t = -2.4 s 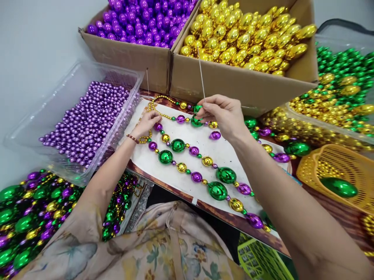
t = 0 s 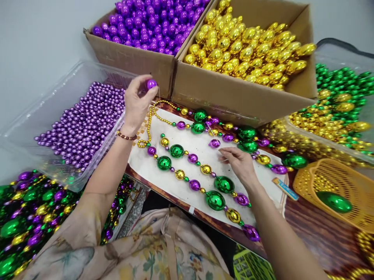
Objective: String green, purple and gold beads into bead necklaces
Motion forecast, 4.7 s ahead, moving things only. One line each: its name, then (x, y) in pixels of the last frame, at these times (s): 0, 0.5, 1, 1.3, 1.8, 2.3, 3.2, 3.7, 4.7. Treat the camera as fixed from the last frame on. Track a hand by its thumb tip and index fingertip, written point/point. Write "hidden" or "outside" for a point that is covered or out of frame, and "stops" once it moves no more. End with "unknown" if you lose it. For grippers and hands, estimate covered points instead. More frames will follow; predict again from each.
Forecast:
purple oval bead: (151, 84) (231, 98) outside (295, 171) (356, 199) (365, 184) (269, 171) (265, 171) (265, 171)
long beading needle: (215, 137) (257, 172) (305, 214) (295, 213) (314, 229) (332, 242) (324, 230) (316, 224) (294, 209)
right hand: (219, 150)/(219, 151) (267, 177)/(262, 175) (320, 233)/(305, 227) (306, 224)/(293, 218) (330, 237)/(313, 226) (351, 253)/(337, 240) (353, 256)/(344, 244) unknown

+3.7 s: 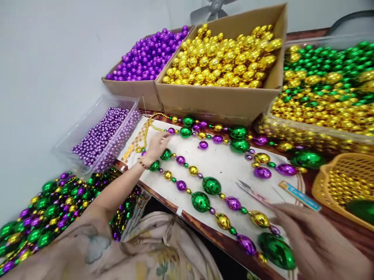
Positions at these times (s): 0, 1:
long beading needle: (311, 230) (250, 197)
left hand: (171, 138)/(174, 137) (145, 119)/(147, 121)

